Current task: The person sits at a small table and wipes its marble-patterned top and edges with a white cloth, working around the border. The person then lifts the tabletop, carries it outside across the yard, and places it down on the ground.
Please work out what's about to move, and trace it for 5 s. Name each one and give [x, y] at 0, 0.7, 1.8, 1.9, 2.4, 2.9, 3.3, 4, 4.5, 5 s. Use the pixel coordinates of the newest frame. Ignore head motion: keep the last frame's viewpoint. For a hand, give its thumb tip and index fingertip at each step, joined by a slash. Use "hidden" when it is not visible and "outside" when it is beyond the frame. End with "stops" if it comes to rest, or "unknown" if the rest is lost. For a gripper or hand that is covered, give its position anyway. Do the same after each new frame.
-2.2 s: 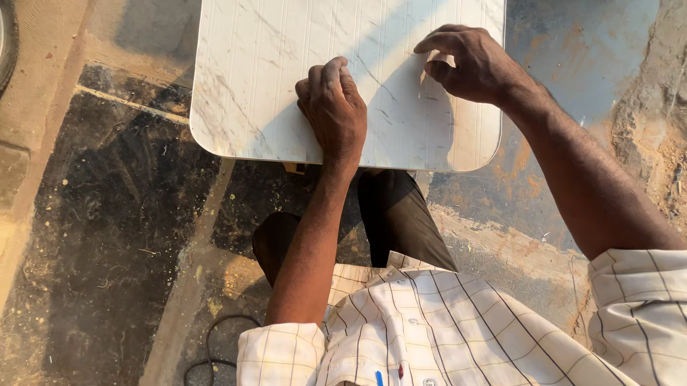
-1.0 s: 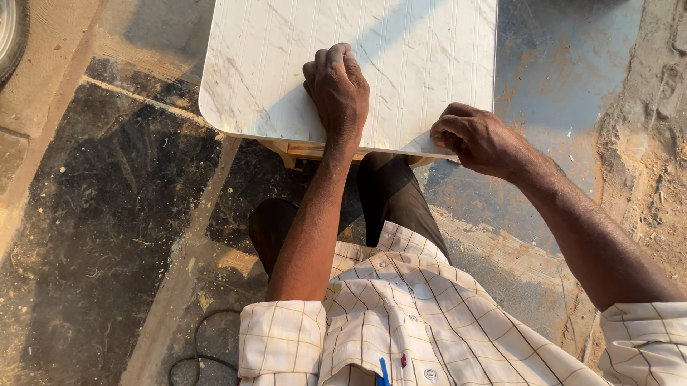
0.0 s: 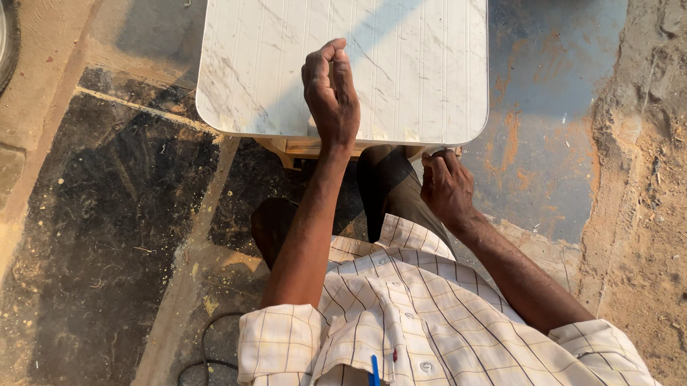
white putty ball: hidden [356, 183] [355, 193] [359, 198] [368, 204] [365, 167] [367, 163] [367, 163] [343, 180] [351, 182]
left hand: [341, 54]/[346, 42] [319, 180]/[347, 157] [341, 169]/[340, 150] [345, 180]/[340, 161] [361, 183]/[374, 173] [357, 122]/[372, 139] [359, 124]/[372, 143] [360, 125]/[373, 141] [327, 157]/[341, 153] [355, 185]/[352, 161]
right hand: [425, 166]/[425, 159] [395, 183]/[403, 184] [358, 215]/[364, 169] [358, 223]/[357, 177] [372, 219]/[376, 174] [415, 124]/[414, 124] [415, 126]/[413, 127] [426, 133]/[421, 133] [379, 186]/[378, 180] [364, 182]/[368, 189]

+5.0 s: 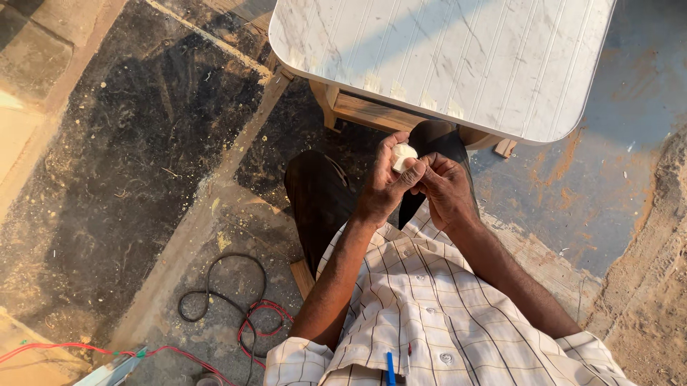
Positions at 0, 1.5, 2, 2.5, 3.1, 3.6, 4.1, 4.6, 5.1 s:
white putty ball: [404, 158] [379, 141] [399, 70] [408, 66] [410, 64] [387, 95] [370, 149] [381, 181] [377, 159]
left hand: [408, 162]/[409, 136] [376, 121]/[389, 102] [393, 23]/[407, 38] [394, 20]/[412, 40] [397, 20]/[415, 36] [375, 86]/[397, 73] [373, 153]/[365, 131] [371, 149]/[371, 131] [371, 116]/[390, 128]
right hand: [416, 161]/[418, 170] [459, 122]/[460, 106] [467, 111]/[462, 104] [456, 108]/[457, 109] [461, 112]/[460, 112] [420, 154]/[420, 152] [407, 159]/[400, 159] [377, 211]/[375, 165] [436, 99]/[436, 79]

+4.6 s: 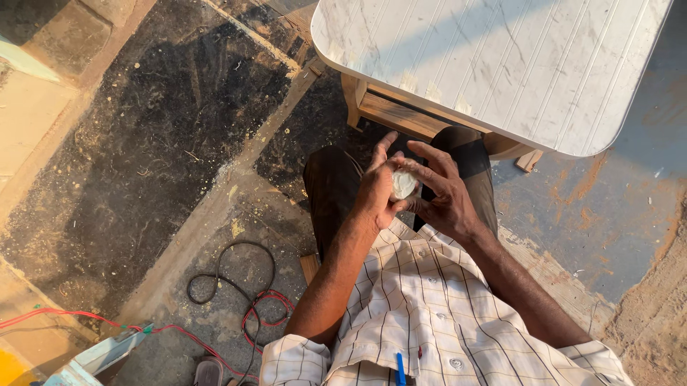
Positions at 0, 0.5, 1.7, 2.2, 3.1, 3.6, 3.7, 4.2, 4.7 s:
white putty ball: [403, 184] [403, 161] [408, 123] [391, 133] [385, 146] [398, 164] [393, 167] [381, 166] [392, 116]
left hand: [396, 151]/[397, 134] [403, 117]/[419, 132] [405, 80]/[414, 102] [381, 98]/[398, 106] [391, 144]/[392, 128] [372, 139]/[398, 141] [367, 138]/[392, 140] [365, 129]/[383, 126] [387, 64]/[401, 86]
right hand: [399, 212]/[402, 166] [470, 105]/[472, 85] [467, 107]/[465, 107] [440, 145]/[444, 117] [427, 166]/[411, 156] [401, 170]/[407, 175] [394, 183]/[406, 175] [426, 152]/[426, 141] [449, 83]/[445, 73]

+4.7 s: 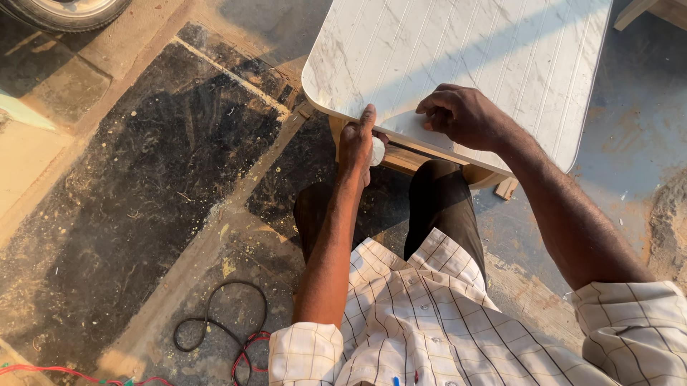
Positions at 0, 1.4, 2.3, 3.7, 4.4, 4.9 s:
white putty ball: [376, 151] [360, 159] [339, 184] [362, 140] [353, 151] [322, 186]
small flat scraper blade: hidden hidden [364, 174] hidden [396, 137] [364, 175]
left hand: [369, 106]/[382, 125] [356, 117]/[366, 134] [318, 153]/[342, 160] [354, 101]/[367, 119] [344, 113]/[356, 123] [311, 168]/[320, 165]
right hand: [424, 121]/[420, 113] [401, 142]/[398, 127] [380, 193]/[375, 183] [404, 110]/[403, 111] [401, 161]/[396, 146] [363, 186]/[364, 180]

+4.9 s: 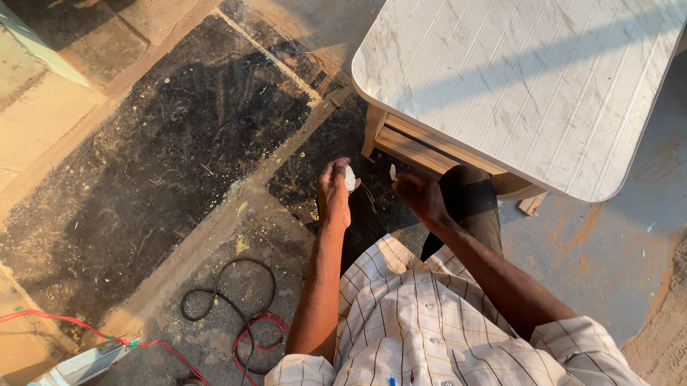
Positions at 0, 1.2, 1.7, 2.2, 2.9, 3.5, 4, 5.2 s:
white putty ball: [349, 178] [372, 189] [375, 190] [376, 195] [364, 175] [371, 178] [361, 180] [375, 186]
left hand: [342, 158]/[349, 156] [347, 156]/[381, 169] [368, 175]/[376, 168] [365, 175]/[377, 178] [353, 179]/[358, 161] [350, 158]/[366, 149] [368, 163]/[372, 164] [366, 158]/[376, 152]
right hand: [391, 183]/[392, 177] [419, 93]/[421, 95] [420, 103]/[423, 90] [406, 144]/[406, 131] [397, 173]/[392, 178] [379, 183]/[382, 185] [374, 198]/[375, 187] [398, 81]/[399, 84]

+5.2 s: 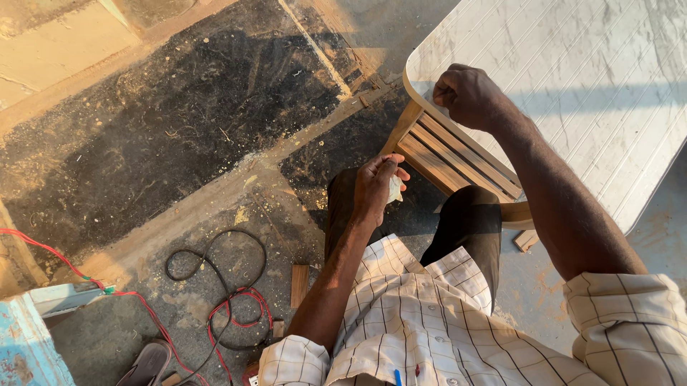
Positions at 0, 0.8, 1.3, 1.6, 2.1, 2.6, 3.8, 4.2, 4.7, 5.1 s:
white putty ball: [394, 189] [391, 194] [372, 194] [375, 190] [381, 182] [384, 191] [357, 183] [375, 167] hidden hidden
left hand: [393, 159]/[402, 157] [391, 164]/[400, 167] [364, 169]/[369, 165] [373, 165]/[372, 153] [349, 156]/[382, 158] [378, 162]/[389, 168] [342, 150]/[360, 160] [375, 157]/[372, 144] [397, 194]/[421, 187] [395, 198]/[410, 176]
right hand: [440, 95]/[441, 98] [438, 118]/[437, 117] [411, 148]/[412, 143] [388, 169]/[391, 179] [429, 90]/[426, 82] [418, 74]/[419, 74] [396, 145]/[397, 133] [406, 173]/[401, 178] [402, 218]/[404, 198] [440, 196]/[441, 177]

